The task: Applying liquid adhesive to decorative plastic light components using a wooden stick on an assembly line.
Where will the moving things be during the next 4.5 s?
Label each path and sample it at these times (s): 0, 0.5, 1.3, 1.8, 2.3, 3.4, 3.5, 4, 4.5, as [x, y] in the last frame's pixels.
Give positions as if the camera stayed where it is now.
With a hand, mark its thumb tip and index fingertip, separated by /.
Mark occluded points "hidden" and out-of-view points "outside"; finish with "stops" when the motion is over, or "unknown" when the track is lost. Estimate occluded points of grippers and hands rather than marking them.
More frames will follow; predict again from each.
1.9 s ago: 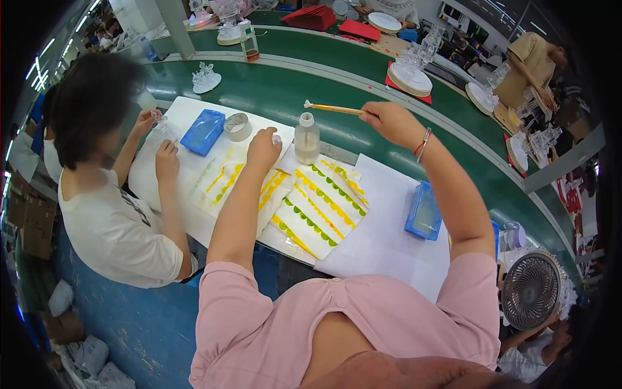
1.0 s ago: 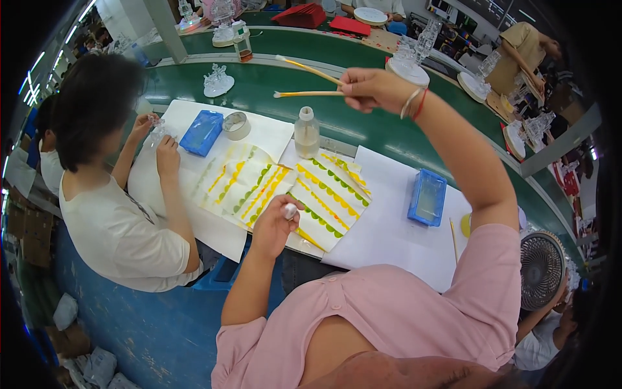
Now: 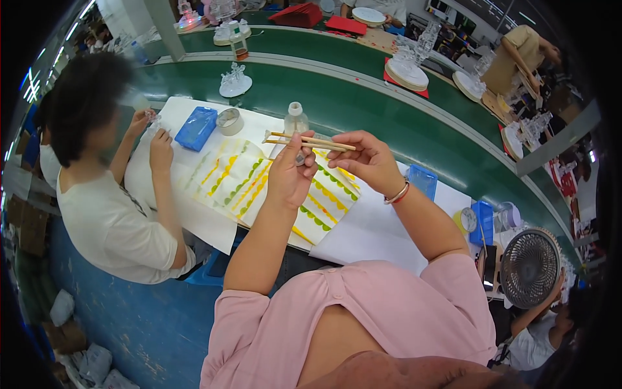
pair of wooden sticks: [311, 142] [328, 91] [298, 84] [298, 112] [298, 131] stops
white bottle cap: [299, 159] [327, 186] [306, 215] [278, 157] hidden hidden hidden [293, 107] [302, 109]
left hand: [292, 134]/[309, 133] [325, 162]/[345, 171] [304, 204]/[318, 203] [285, 158]/[271, 148] [280, 116]/[282, 95] [293, 106]/[293, 99] [289, 106]/[286, 97] [281, 121]/[285, 105] [300, 121]/[300, 109]
right hand: [338, 165]/[333, 138] [347, 93]/[345, 85] [294, 68]/[299, 64] [290, 88]/[297, 87] [331, 116]/[328, 102] [280, 139]/[291, 110] [280, 142]/[290, 114] stops

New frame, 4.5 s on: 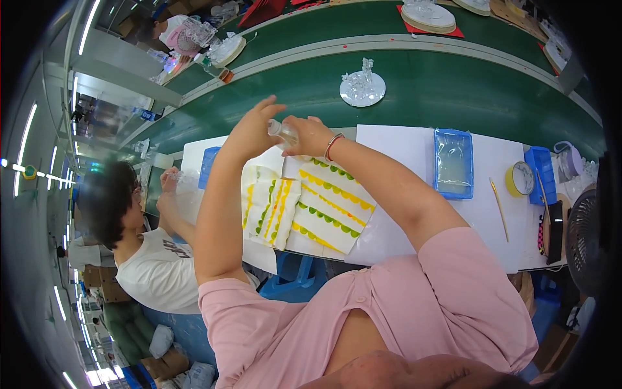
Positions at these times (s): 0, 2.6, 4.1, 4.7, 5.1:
clear plastic ornament on round base: [363, 87] [409, 229] [413, 222] stops
single wooden stick: [500, 209] [500, 209] [504, 211] [479, 189] [470, 189]
left hand: [286, 132]/[281, 119] [232, 388]/[186, 387] [386, 214]/[381, 203] [385, 218]/[384, 209] [384, 222]/[367, 202]
right hand: [285, 157]/[285, 125] [434, 222]/[422, 211] [532, 231]/[523, 216] [492, 182]/[493, 180] [481, 182]/[483, 181]

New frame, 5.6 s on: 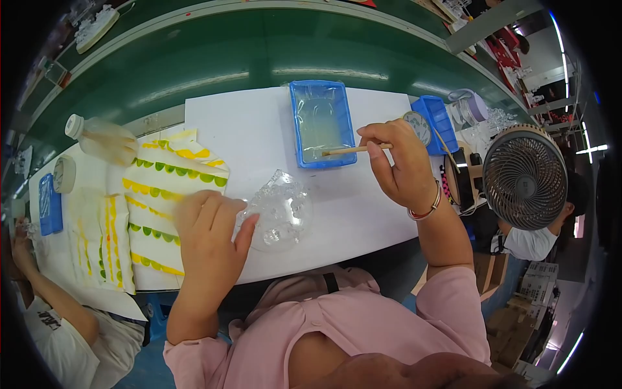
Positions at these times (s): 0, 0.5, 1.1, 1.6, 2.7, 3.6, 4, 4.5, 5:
single wooden stick: [358, 149] [355, 147] [356, 148] [358, 147] [370, 237] [321, 232] [304, 225] [312, 216] [283, 225]
left hand: [249, 220]/[239, 203] [231, 189]/[223, 182] [249, 199]/[239, 193] [245, 195]/[239, 193] [244, 190]/[235, 189] [243, 194]/[235, 190] [251, 194]/[243, 191] stops
right hand: [373, 144]/[365, 132] [367, 142]/[364, 134] [365, 142]/[370, 141] [369, 139]/[374, 139] [411, 248]/[402, 234] [326, 267]/[339, 253] [329, 238]/[330, 232] [330, 214]/[329, 213] [304, 225]/[302, 222]

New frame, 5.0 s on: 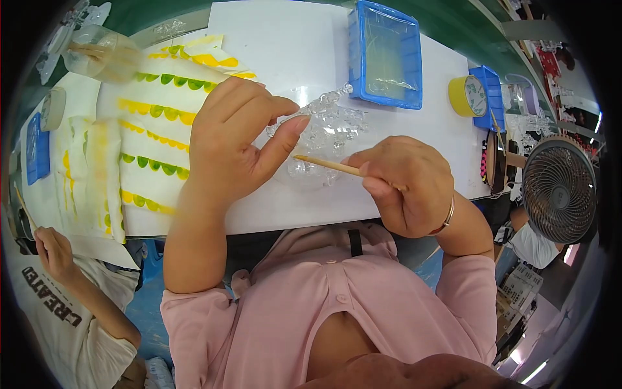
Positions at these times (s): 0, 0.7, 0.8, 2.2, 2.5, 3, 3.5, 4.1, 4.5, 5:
single wooden stick: [345, 168] [328, 186] [330, 184] [461, 164] [457, 111] [433, 98] [457, 105] [425, 171] [400, 156] [363, 148]
left hand: [299, 119]/[288, 113] [300, 119]/[289, 114] [299, 119]/[288, 114] [290, 116]/[284, 108] [270, 104]/[270, 93] [272, 101]/[275, 93] [300, 129]/[294, 117] [293, 117]/[286, 105] [292, 116]/[289, 108] [295, 117]/[287, 114]
right hand: [366, 171]/[368, 168] [335, 227]/[349, 217] [338, 223]/[349, 211] [515, 185]/[504, 167] [492, 118]/[483, 113] [459, 99]/[455, 95] [495, 112]/[484, 107] [461, 193]/[455, 172] [424, 165]/[424, 155] [383, 174]/[388, 164]

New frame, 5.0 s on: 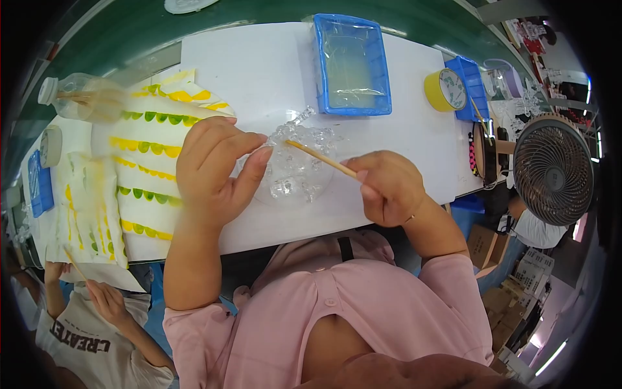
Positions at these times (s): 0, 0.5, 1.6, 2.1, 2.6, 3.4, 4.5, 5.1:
clear plastic ornament on round base: [295, 160] [293, 162] [286, 171] [289, 168] [288, 166] [298, 158] [303, 158] [295, 159]
single wooden stick: [331, 162] [305, 156] [294, 201] [305, 186] [332, 177] [335, 166] [365, 137] [381, 156]
left hand: [261, 143]/[254, 141] [269, 143]/[262, 140] [277, 142]/[266, 138] [276, 139]/[267, 137] [271, 142]/[262, 139] [271, 143]/[259, 139] [258, 146]/[241, 141] [236, 145]/[221, 146]
right hand: [355, 185]/[358, 176] [317, 167]/[320, 162] [317, 232]/[318, 231] [323, 182]/[324, 174] [348, 173]/[351, 168] [344, 174]/[350, 171] [365, 143]/[370, 134] [391, 169]/[394, 161]

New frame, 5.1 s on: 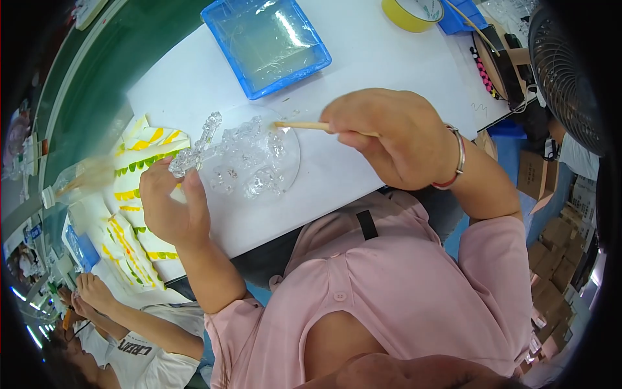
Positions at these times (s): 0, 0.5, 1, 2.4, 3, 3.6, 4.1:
clear plastic ornament on round base: [248, 159] [247, 156] [247, 158] [254, 166] [252, 179] [257, 187] [263, 194]
single wooden stick: [319, 125] [324, 132] [313, 125] [343, 169] [341, 199] [344, 205] [350, 195]
left hand: [193, 169]/[179, 177] [194, 165]/[181, 174] [195, 162]/[182, 171] [200, 178]/[187, 147] [202, 202]/[183, 170] [215, 221]/[194, 205] [233, 230]/[208, 215]
right hand: [342, 134]/[335, 126] [349, 146]/[344, 139] [341, 131]/[333, 127] [369, 173]/[366, 172] [362, 200]/[358, 199] [369, 209]/[367, 211] [374, 197]/[367, 199]

